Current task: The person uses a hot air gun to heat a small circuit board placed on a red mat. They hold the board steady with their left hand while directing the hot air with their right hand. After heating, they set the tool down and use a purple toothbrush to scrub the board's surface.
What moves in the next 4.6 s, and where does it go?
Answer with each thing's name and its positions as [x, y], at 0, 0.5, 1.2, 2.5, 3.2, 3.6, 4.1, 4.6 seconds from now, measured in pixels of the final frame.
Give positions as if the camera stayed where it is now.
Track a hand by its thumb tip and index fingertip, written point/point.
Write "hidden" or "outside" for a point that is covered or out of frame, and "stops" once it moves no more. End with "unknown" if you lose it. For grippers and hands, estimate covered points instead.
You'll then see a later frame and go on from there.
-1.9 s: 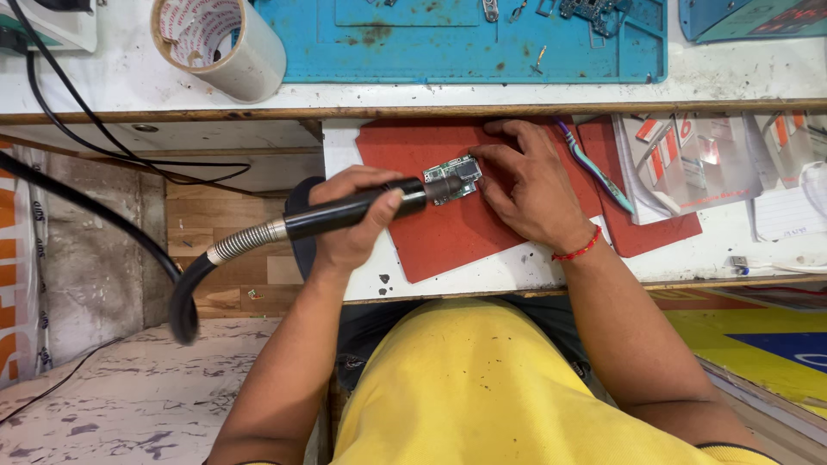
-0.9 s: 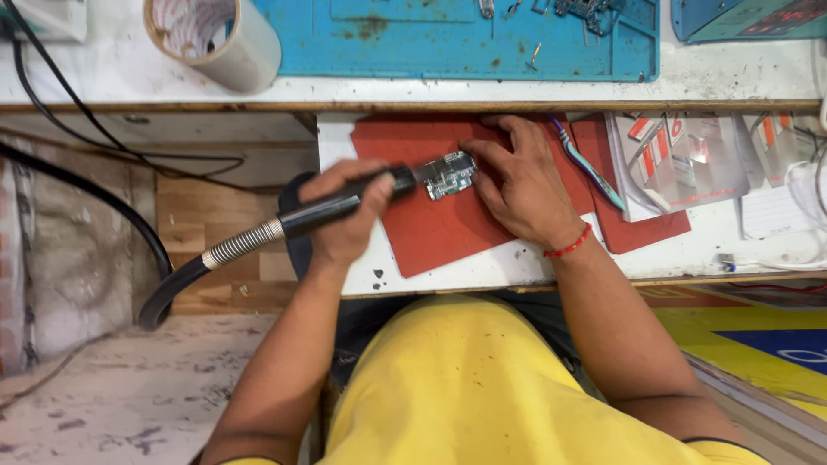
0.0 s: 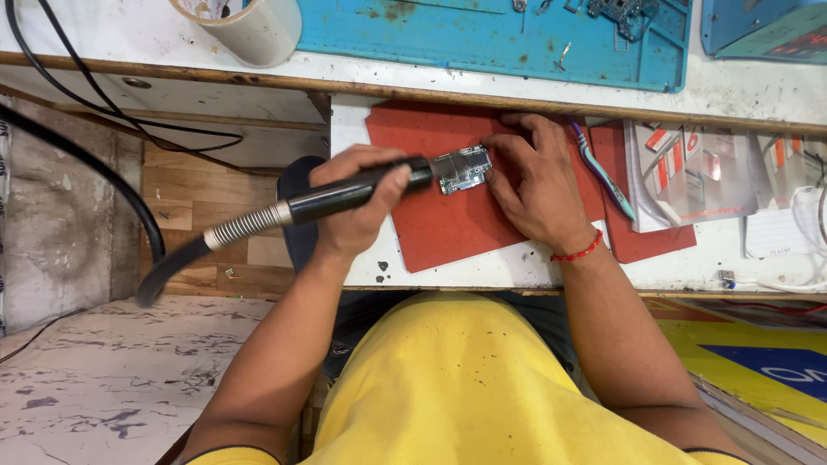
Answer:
left hand: [406, 174]/[400, 158] [396, 158]/[386, 144] [398, 161]/[390, 145] [420, 188]/[414, 170] [408, 175]/[403, 160] [407, 178]/[403, 160] [410, 180]/[406, 165] [407, 172]/[401, 156]

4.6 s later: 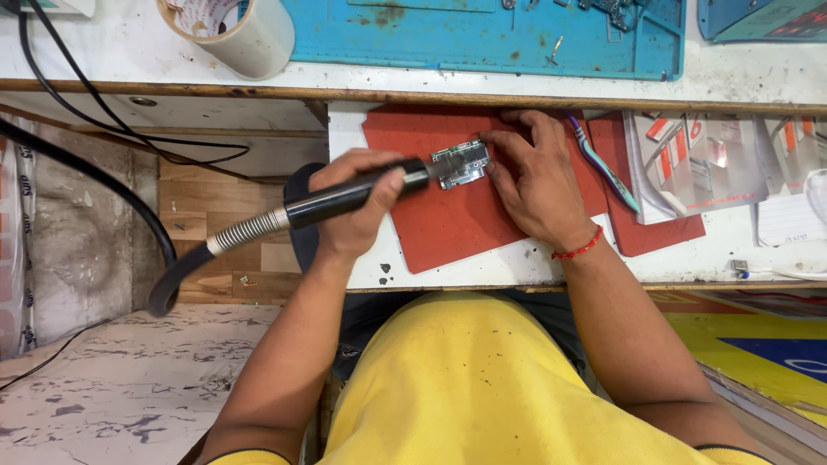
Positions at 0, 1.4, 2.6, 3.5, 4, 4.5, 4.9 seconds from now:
left hand: [401, 175]/[396, 160] [399, 178]/[394, 162] [388, 160]/[380, 148] [385, 156]/[380, 147] [389, 162]/[385, 151] [403, 181]/[398, 165] [392, 167]/[386, 153]

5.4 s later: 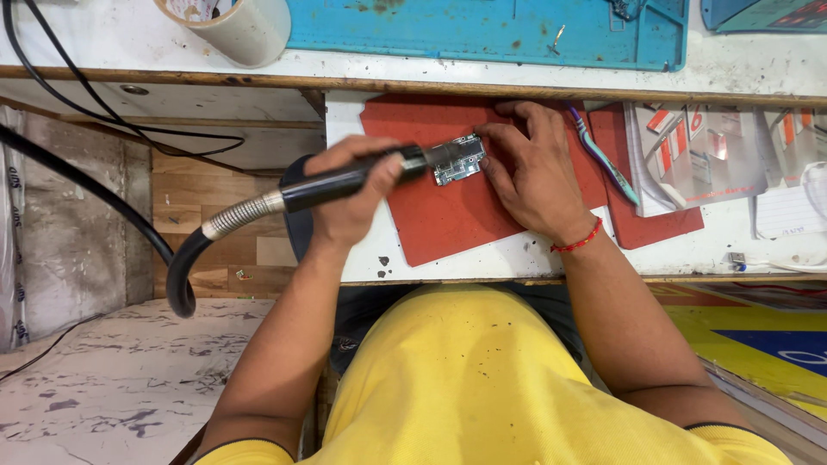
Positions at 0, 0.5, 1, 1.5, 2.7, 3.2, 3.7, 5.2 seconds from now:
left hand: [397, 162]/[394, 149] [409, 178]/[404, 161] [407, 170]/[401, 153] [388, 153]/[381, 139] [394, 159]/[390, 145] [399, 168]/[395, 153] [405, 176]/[400, 159] [400, 169]/[397, 158]

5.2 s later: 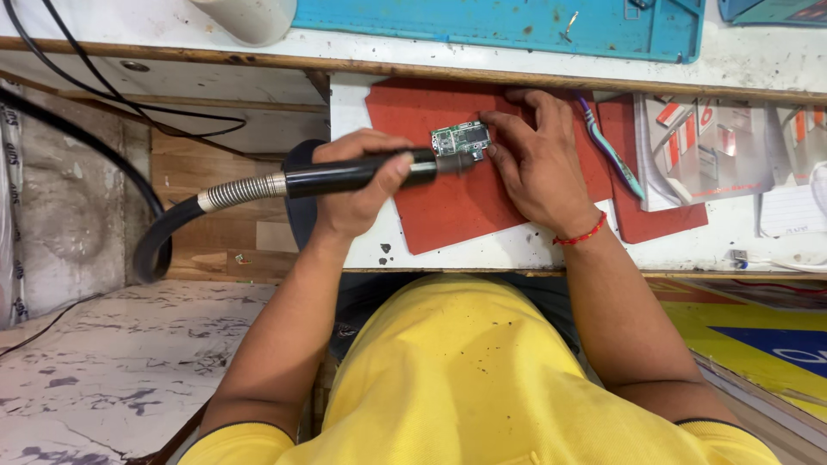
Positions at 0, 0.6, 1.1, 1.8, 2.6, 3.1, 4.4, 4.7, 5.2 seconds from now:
left hand: [408, 159]/[404, 147] [392, 138]/[388, 129] [396, 147]/[392, 135] [402, 149]/[397, 136] [415, 168]/[408, 148] [408, 154]/[400, 140] [395, 141]/[389, 127] [417, 166]/[410, 146] [416, 164]/[406, 146]

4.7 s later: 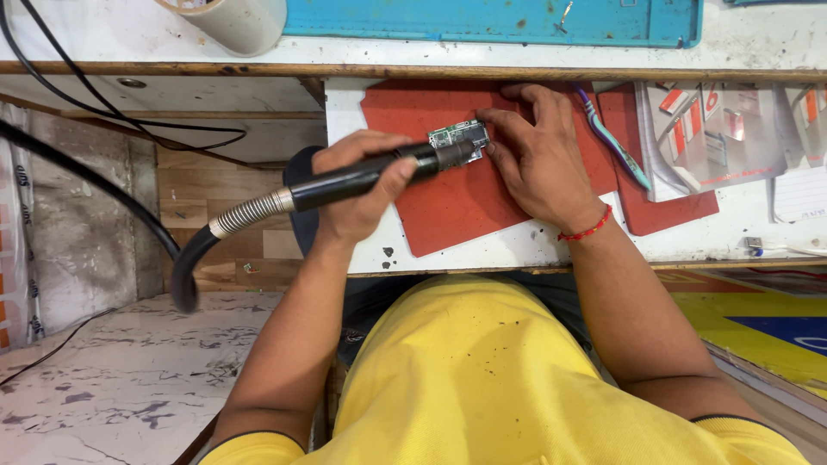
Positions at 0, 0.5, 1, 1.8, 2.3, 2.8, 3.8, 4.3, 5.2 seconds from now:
left hand: [412, 164]/[404, 145] [411, 163]/[400, 145] [407, 161]/[397, 146] [385, 131]/[375, 119] [387, 139]/[379, 126] [401, 159]/[393, 145] [410, 170]/[403, 150] [394, 147]/[380, 128] [415, 166]/[401, 141]

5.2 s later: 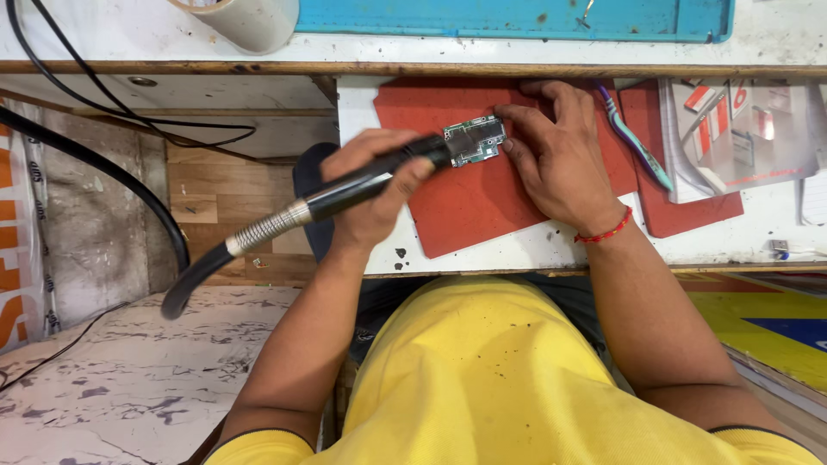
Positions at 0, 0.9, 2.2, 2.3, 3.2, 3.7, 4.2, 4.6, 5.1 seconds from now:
left hand: [429, 167]/[414, 141] [430, 169]/[421, 148] [429, 170]/[421, 147] [428, 168]/[417, 145] [420, 167]/[411, 143] [412, 150]/[398, 127] [413, 158]/[406, 139] [407, 145]/[392, 125] [406, 148]/[395, 128]

